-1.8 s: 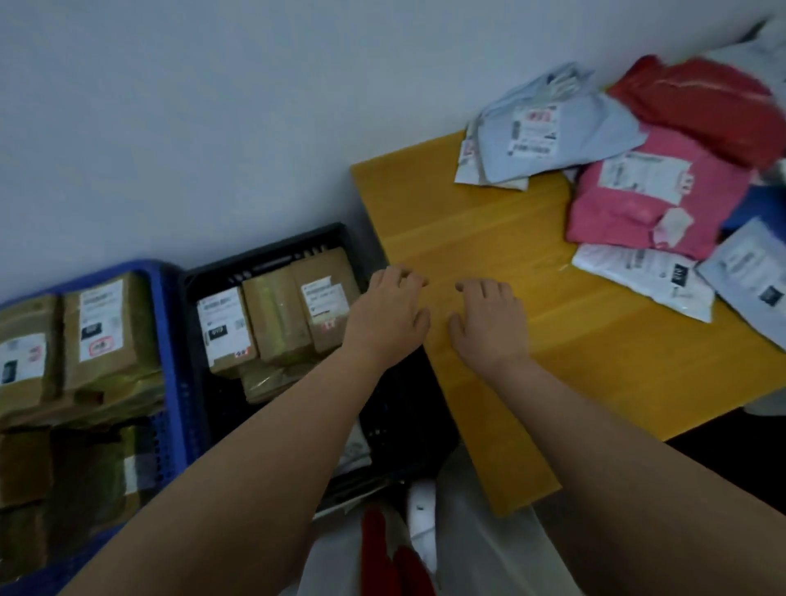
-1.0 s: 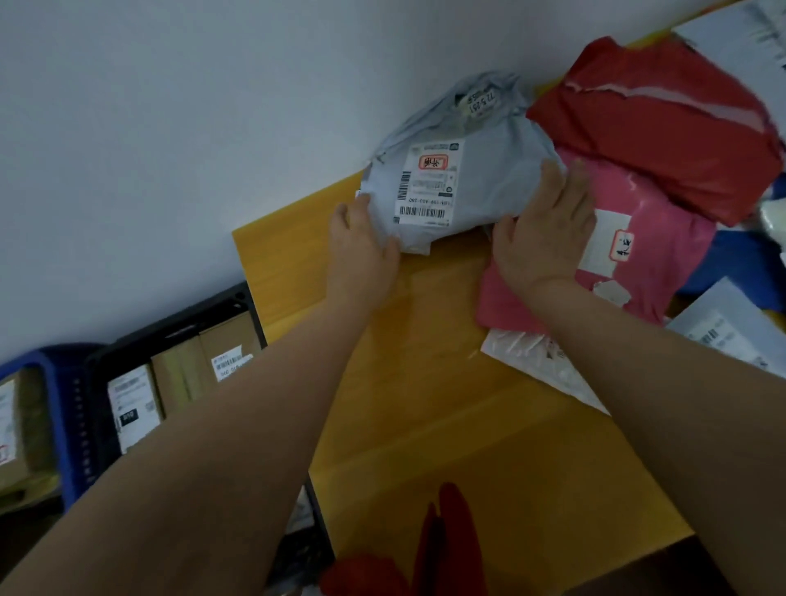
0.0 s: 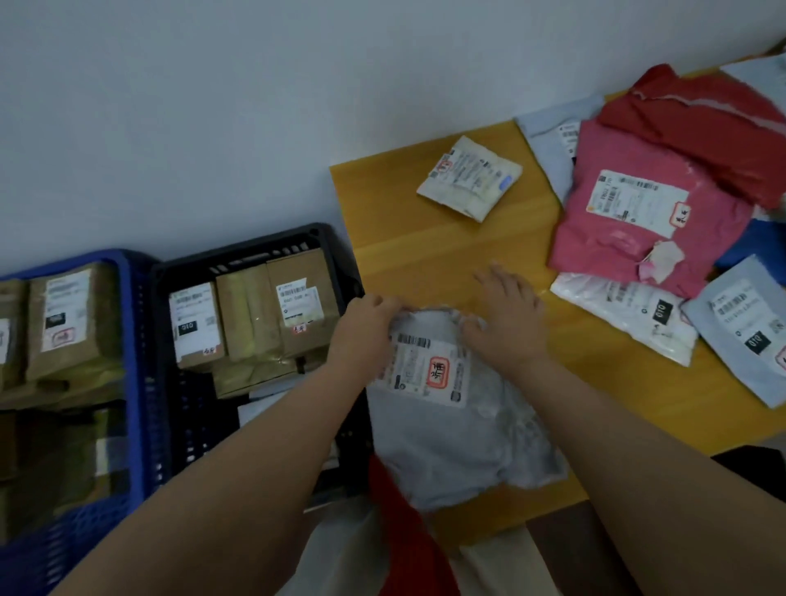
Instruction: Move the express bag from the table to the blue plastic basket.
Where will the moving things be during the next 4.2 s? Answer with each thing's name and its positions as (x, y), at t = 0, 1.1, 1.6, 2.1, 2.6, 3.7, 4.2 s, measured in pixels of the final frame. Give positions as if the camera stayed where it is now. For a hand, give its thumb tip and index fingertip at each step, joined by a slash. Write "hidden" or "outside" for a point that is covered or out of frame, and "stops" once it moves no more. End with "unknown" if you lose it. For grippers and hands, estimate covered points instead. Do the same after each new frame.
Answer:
large light grey express bag: (454, 412) (461, 391) (464, 394) (412, 409) (173, 518) (86, 543) (60, 562)
left hand: (382, 324)/(409, 303) (455, 420)/(436, 368) (453, 410)/(390, 363) (394, 430)/(334, 387) (146, 551)/(84, 507) (62, 566)/(47, 539) (39, 583)/(35, 546)
right hand: (466, 316)/(474, 272) (531, 418)/(559, 380) (513, 414)/(539, 357) (459, 423)/(480, 363) (226, 524)/(246, 453) (126, 512)/(142, 469) (92, 565)/(115, 526)

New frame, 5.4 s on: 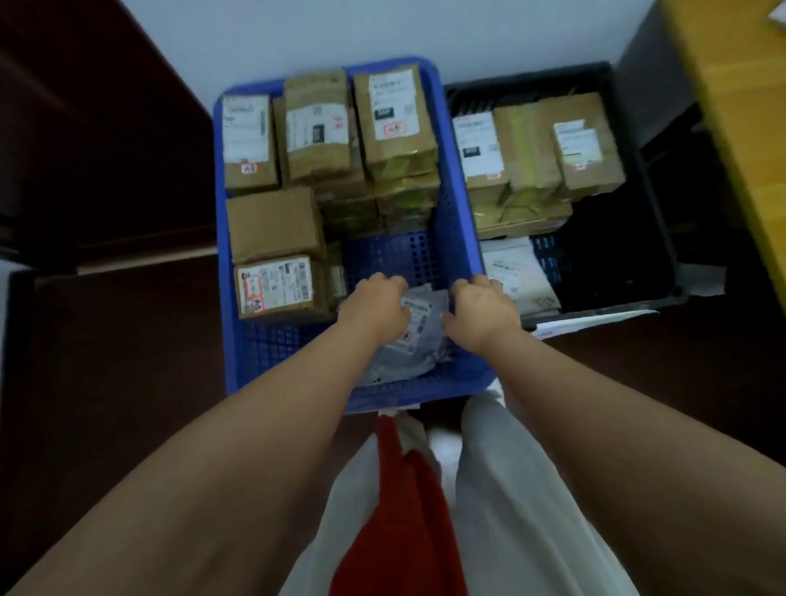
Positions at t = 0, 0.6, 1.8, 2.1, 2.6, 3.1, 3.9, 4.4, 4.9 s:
left hand: (406, 305)/(402, 282) (735, 278)/(711, 248) outside outside outside outside outside outside outside
right hand: (446, 310)/(457, 291) outside outside outside outside outside outside outside outside

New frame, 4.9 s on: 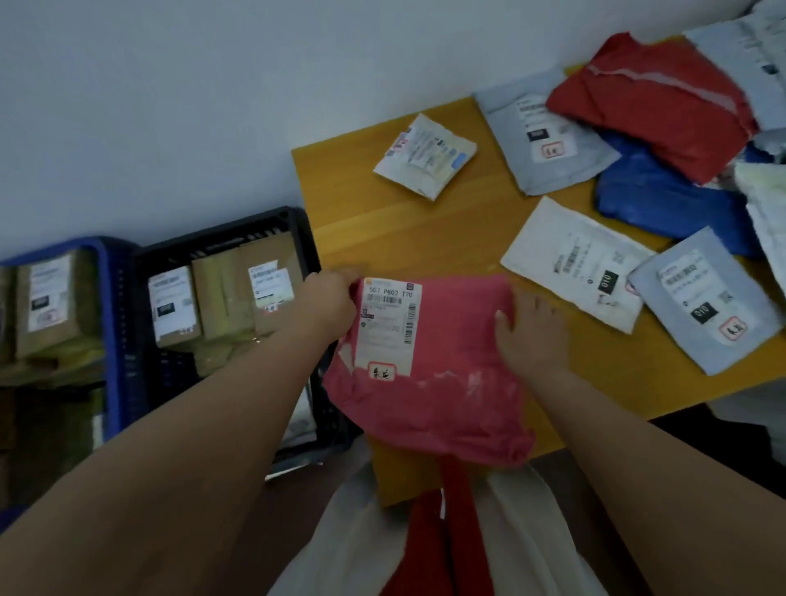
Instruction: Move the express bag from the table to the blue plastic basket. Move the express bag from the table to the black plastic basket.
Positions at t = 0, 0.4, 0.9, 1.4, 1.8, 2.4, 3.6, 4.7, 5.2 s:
pink express bag: (430, 366) (415, 370) (425, 368) (430, 369) (392, 366) (225, 392) (249, 405) (307, 411) (307, 411)
left hand: (342, 292)/(360, 276) (322, 351)/(295, 328) (346, 377)/(324, 348) (361, 398)/(337, 348) (348, 416)/(303, 355) (161, 440)/(162, 397) (219, 437)/(217, 420) (298, 356)/(305, 322) (491, 261)/(491, 230)
right hand: (500, 310)/(519, 287) (462, 351)/(516, 324) (465, 365)/(516, 334) (457, 365)/(511, 329) (411, 361)/(457, 325) (250, 397)/(270, 349) (275, 415)/(293, 394) (344, 374)/(372, 345) (539, 273)/(557, 243)

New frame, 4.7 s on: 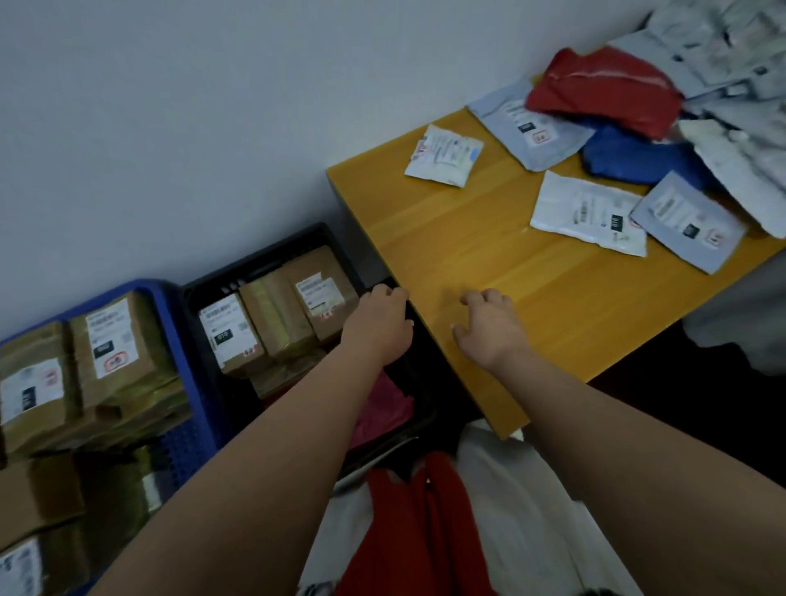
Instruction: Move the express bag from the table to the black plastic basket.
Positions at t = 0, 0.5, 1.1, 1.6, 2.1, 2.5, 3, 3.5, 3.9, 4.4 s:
red express bag with tape stripe: (608, 90) (608, 90) (656, 32) (644, 26) (593, 63) (543, 128) (538, 212) (521, 204) (511, 182) (498, 217)
left hand: (410, 315)/(404, 290) (536, 215)/(526, 195) (548, 153)/(540, 136) (534, 159)/(525, 140) (510, 153)/(494, 110) (437, 182)/(370, 152) (366, 249)/(324, 212) (455, 234)/(426, 191) (498, 233)/(433, 206) (476, 279)/(495, 254)
right hand: (453, 321)/(465, 297) (573, 220)/(577, 197) (621, 128)/(640, 80) (621, 102)/(625, 72) (636, 66)/(625, 37) (634, 40)/(608, 48) (550, 139)/(577, 178) (525, 211)/(529, 195) (512, 203)/(509, 170) (511, 245)/(496, 207)

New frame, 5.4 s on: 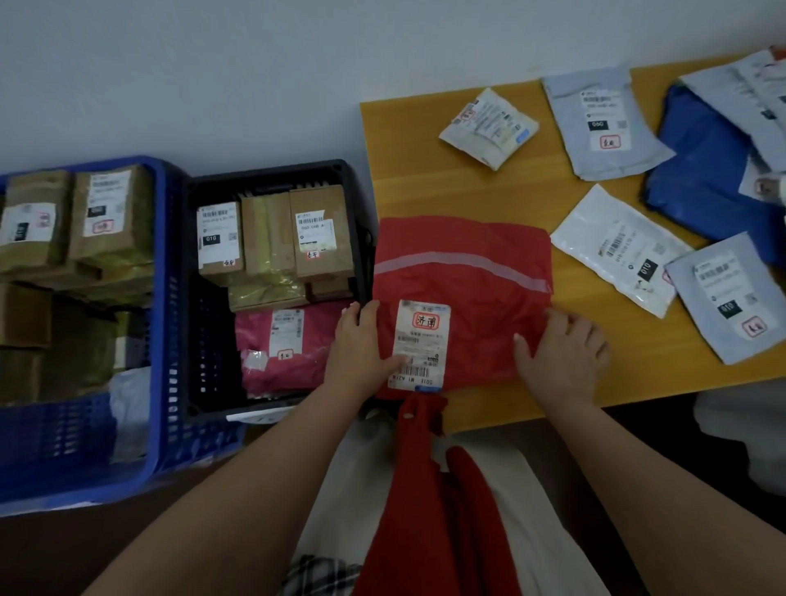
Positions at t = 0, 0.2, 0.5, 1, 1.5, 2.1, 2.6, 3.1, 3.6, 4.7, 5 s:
red express bag with tape stripe: (462, 301) (467, 300) (472, 300) (467, 303) (403, 316) (215, 348) (145, 376) (20, 409) (66, 410) (5, 424) outside
left hand: (404, 355)/(373, 299) (402, 334)/(359, 294) (386, 335)/(355, 291) (398, 351)/(370, 286) (340, 357)/(328, 303) (157, 395)/(147, 342) (102, 419)/(85, 363) outside (42, 453)/(60, 392) (8, 427)/(24, 397) outside/(4, 322)
right hand: (519, 335)/(553, 316) (528, 325)/(561, 298) (519, 332)/(554, 287) (518, 350)/(529, 289) (462, 358)/(471, 316) (305, 377)/(302, 334) (244, 376)/(233, 345) (119, 411)/(110, 375) (115, 434)/(127, 402) (74, 423)/(101, 396) (36, 346)/(74, 316)

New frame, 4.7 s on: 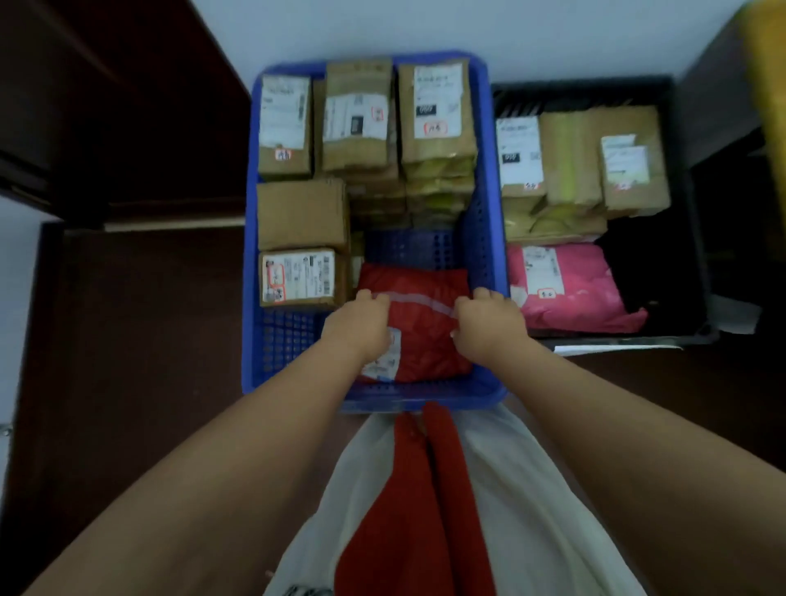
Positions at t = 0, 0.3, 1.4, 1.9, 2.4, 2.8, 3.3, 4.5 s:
left hand: (388, 326)/(384, 300) (454, 242)/(450, 213) outside outside outside outside outside outside
right hand: (454, 331)/(464, 308) (526, 241)/(537, 215) outside outside outside outside outside outside

